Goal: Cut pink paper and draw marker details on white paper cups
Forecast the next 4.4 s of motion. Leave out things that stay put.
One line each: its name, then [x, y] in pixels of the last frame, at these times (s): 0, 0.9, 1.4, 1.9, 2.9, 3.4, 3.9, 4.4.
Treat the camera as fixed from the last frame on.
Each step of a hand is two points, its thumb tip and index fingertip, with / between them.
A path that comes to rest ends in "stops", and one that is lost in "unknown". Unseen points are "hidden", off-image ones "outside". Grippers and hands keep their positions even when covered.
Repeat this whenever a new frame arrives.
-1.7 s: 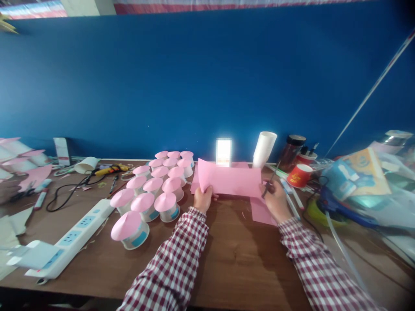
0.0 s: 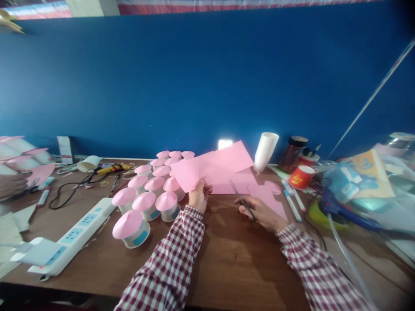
pink paper sheet: [211, 166] [226, 175] [221, 175] [218, 178] [220, 179] [222, 180] stops
dark-handled scissors: [241, 200] [247, 195] [246, 195] [248, 193] [251, 194] [252, 195] stops
left hand: [204, 179]/[203, 180] [216, 184]/[214, 185] [217, 183]/[214, 184] [221, 187]/[220, 188] [221, 189]/[222, 190] [224, 190]/[224, 190] stops
right hand: [237, 208]/[236, 206] [240, 198]/[241, 201] [240, 199]/[242, 202] [242, 195]/[240, 195] [244, 192]/[246, 201] [245, 191]/[249, 200] [244, 191]/[248, 200] [249, 189]/[250, 199]

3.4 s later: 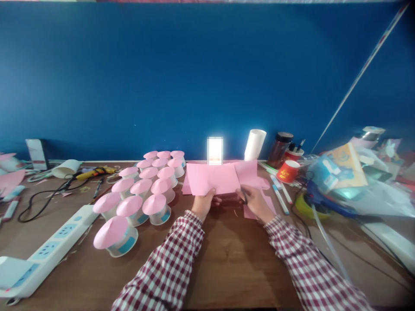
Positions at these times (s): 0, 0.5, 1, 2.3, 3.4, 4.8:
pink paper sheet: [212, 179] [213, 179] [215, 180] [224, 176] [224, 170] [218, 178]
dark-handled scissors: [242, 192] [242, 192] [244, 192] [256, 182] [236, 193] [239, 194]
right hand: [234, 188]/[239, 197] [234, 189]/[238, 197] [238, 186]/[240, 196] [246, 184]/[249, 178] [230, 197]/[230, 198] [231, 193]/[237, 200]

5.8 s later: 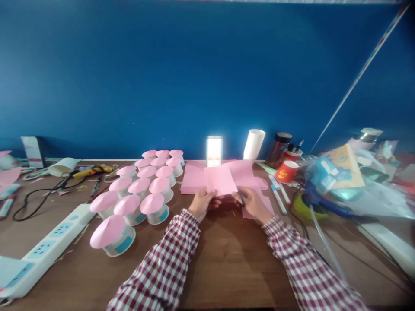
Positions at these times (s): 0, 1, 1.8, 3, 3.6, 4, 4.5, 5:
pink paper sheet: [220, 181] [220, 181] [223, 185] [214, 186] stops
dark-handled scissors: [239, 195] [240, 196] [242, 193] [230, 191] [222, 192] [231, 190] [228, 190] [228, 190]
left hand: [216, 190]/[219, 193] [215, 192]/[217, 194] [219, 196]/[221, 199] [229, 199]/[227, 194] [223, 200]/[224, 201] [226, 196]/[225, 199] [227, 199]/[227, 200] [229, 200]/[231, 197]
right hand: [230, 192]/[235, 198] [234, 189]/[234, 202] [234, 190]/[237, 195] [230, 199]/[235, 203] [225, 201]/[223, 192] [233, 198]/[235, 189] [231, 196]/[231, 193] [232, 193]/[230, 188]

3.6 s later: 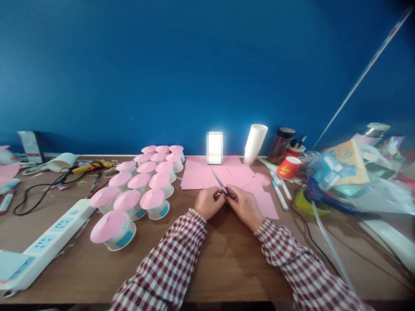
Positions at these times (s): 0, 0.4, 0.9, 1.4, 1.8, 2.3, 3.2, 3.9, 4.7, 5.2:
dark-handled scissors: [223, 187] [232, 186] [228, 187] stops
white paper cup with pink cone top: [113, 231] [113, 231] [113, 231] [113, 231] [113, 231] [115, 230] [209, 178] [217, 184] [205, 181] [209, 185]
left hand: [224, 196]/[225, 197] [227, 192]/[226, 195] [228, 194]/[228, 195] [231, 196]/[232, 193] [224, 245]/[232, 224] [128, 236]/[83, 231] [214, 181]/[208, 179] [214, 189]/[213, 183] [210, 186]/[203, 177] [215, 193]/[197, 176]
right hand: [227, 196]/[224, 188] [235, 194]/[236, 185] [232, 192]/[232, 189] [234, 189]/[231, 184] [236, 189]/[233, 183] [234, 190]/[231, 184] [231, 191]/[231, 183] [228, 193]/[228, 188] [231, 190]/[231, 184] [228, 190]/[235, 175]

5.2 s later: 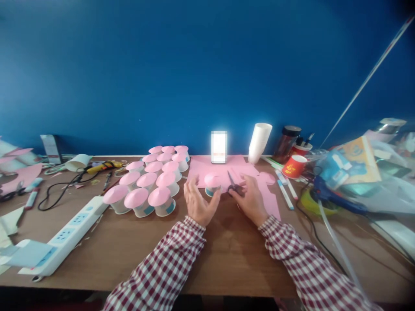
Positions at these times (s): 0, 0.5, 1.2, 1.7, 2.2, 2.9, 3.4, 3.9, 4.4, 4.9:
white paper cup with pink cone top: [213, 183] [213, 183] [213, 183] [213, 183] [212, 184] [207, 179] [206, 181] [202, 180] [203, 178] [205, 179]
white and blue marker: [285, 194] [285, 194] [285, 194] [285, 194] [285, 194] [285, 194] [280, 185] [276, 179] [229, 181] [236, 191]
left hand: [219, 191]/[201, 174] [222, 192]/[224, 195] [224, 195]/[225, 196] [200, 185]/[193, 174] [218, 191]/[207, 181] [212, 184]/[204, 177] [212, 185]/[205, 179] [210, 182]/[204, 176] [204, 178]/[204, 174] [205, 178]/[206, 177]
right hand: [231, 188]/[239, 174] [226, 195]/[237, 169] [235, 208]/[232, 177] [249, 179]/[251, 170] [242, 183]/[244, 173] [231, 195]/[227, 186] [280, 189]/[283, 188] [277, 185]/[278, 182] [226, 184]/[225, 189] [234, 180]/[230, 183]

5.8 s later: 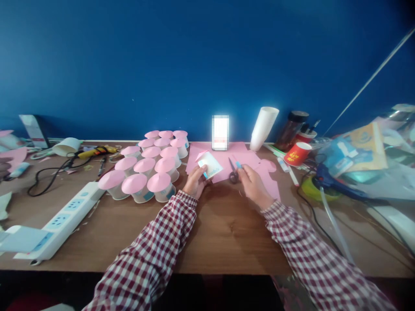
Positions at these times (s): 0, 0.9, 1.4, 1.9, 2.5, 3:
white and blue marker: [242, 171] [244, 171] [223, 186] [218, 202] [214, 208] [230, 197]
blue marker cap: [239, 165] [220, 178] stops
left hand: [206, 165]/[207, 163] [201, 162]/[204, 161] [195, 160]/[205, 160] [197, 160]/[207, 161] [196, 160]/[206, 162] [202, 161]/[207, 162]
right hand: [239, 168]/[239, 176] [243, 175]/[243, 171] [218, 188]/[212, 181] [214, 202]/[202, 199] [215, 204]/[201, 195] [222, 194]/[217, 188]

